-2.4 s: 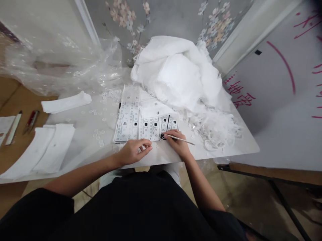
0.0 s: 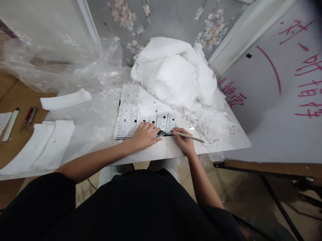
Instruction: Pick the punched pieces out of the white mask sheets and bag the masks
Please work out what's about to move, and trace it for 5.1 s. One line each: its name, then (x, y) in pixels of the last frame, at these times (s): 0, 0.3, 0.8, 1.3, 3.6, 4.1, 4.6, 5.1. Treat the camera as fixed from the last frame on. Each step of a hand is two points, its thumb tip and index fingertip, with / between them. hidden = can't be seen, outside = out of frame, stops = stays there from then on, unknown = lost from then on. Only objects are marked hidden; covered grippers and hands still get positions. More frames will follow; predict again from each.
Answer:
white pen-style craft knife: (188, 137) (188, 136) (187, 137) (179, 149) (140, 102) (140, 104) (138, 106) (134, 114)
left hand: (162, 138)/(160, 129) (169, 142)/(169, 131) (167, 141)/(169, 131) (168, 142)/(169, 131) (126, 110)/(125, 98) (126, 114)/(124, 96) stops
right hand: (174, 132)/(173, 131) (174, 133)/(174, 132) (174, 134)/(172, 133) (172, 137)/(169, 134) (137, 92)/(130, 97) (124, 107)/(126, 108) (123, 109)/(123, 109) (122, 112)/(121, 112)

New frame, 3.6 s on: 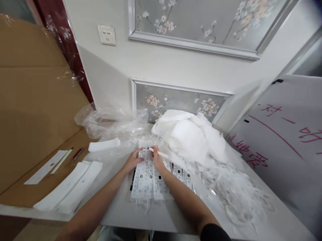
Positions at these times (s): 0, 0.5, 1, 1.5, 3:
white pen-style craft knife: (158, 153) (157, 154) (156, 156) (151, 163) (152, 157)
right hand: (157, 145)/(151, 148) (145, 156)/(145, 156) (144, 157)/(143, 157) (142, 160)/(140, 160) (144, 157)/(143, 157)

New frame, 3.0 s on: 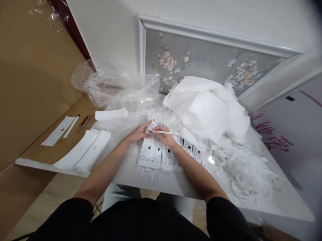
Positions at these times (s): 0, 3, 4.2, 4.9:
white pen-style craft knife: (163, 132) (165, 155) (155, 141) (168, 133)
bunch of white punched pieces: hidden (155, 133) (149, 131) (138, 129)
left hand: (152, 137)/(153, 120) (148, 122)/(153, 121) (149, 123)/(158, 123) (146, 124)/(143, 120)
right hand: (153, 131)/(153, 131) (147, 154)/(143, 155) (146, 152)/(145, 152) (157, 133)/(156, 132)

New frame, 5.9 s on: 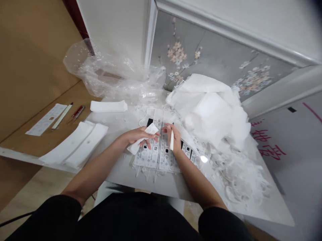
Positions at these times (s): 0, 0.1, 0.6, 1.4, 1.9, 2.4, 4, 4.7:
white pen-style craft knife: (172, 139) (169, 142) (177, 146) (172, 132) (167, 133) (163, 141) (158, 168) (149, 180)
bunch of white punched pieces: (143, 138) (144, 140) (144, 139) (144, 132) (144, 132) (143, 130) (144, 136) (142, 139)
left hand: (157, 136)/(159, 135) (158, 140)/(161, 138) (158, 140)/(161, 138) (151, 134)/(150, 130) (150, 134)/(150, 130) (151, 134)/(149, 130) (145, 117)/(153, 122) unknown
right hand: (168, 127)/(164, 124) (162, 130)/(159, 129) (175, 128)/(169, 132) (159, 132)/(159, 132) (156, 132)/(156, 133) (155, 134)/(152, 133) (147, 154)/(138, 155) (141, 162)/(132, 163)

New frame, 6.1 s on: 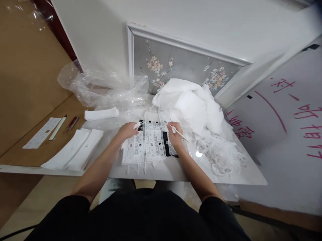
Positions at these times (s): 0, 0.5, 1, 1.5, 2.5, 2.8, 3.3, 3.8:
white pen-style craft knife: (179, 133) (161, 127) (159, 129) (158, 138) (155, 137) (152, 151) (158, 156) (166, 141)
bunch of white punched pieces: (135, 127) (140, 128) (141, 128) (140, 128) (138, 131) (137, 133) stops
right hand: (169, 125)/(168, 125) (150, 129)/(150, 130) (150, 130)/(149, 131) (152, 131)/(148, 131) (145, 126)/(139, 126) (142, 142)/(135, 142) (144, 149)/(137, 150) (156, 133)/(156, 133)

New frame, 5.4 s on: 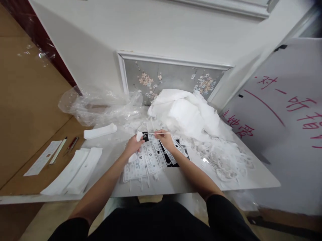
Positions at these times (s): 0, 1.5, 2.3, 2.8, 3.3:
white pen-style craft knife: (160, 133) (160, 141) (176, 88) (150, 151) (155, 168)
punched white mask sheet: (152, 157) (152, 157) (147, 154) (143, 155) (143, 155)
left hand: (145, 141)/(143, 139) (147, 142)/(146, 141) (146, 143)/(144, 142) (135, 130)/(143, 135) (140, 135)/(144, 135)
right hand: (155, 133)/(155, 134) (153, 142)/(152, 143) (174, 85)/(173, 91) (141, 144)/(137, 147) (143, 159)/(139, 163)

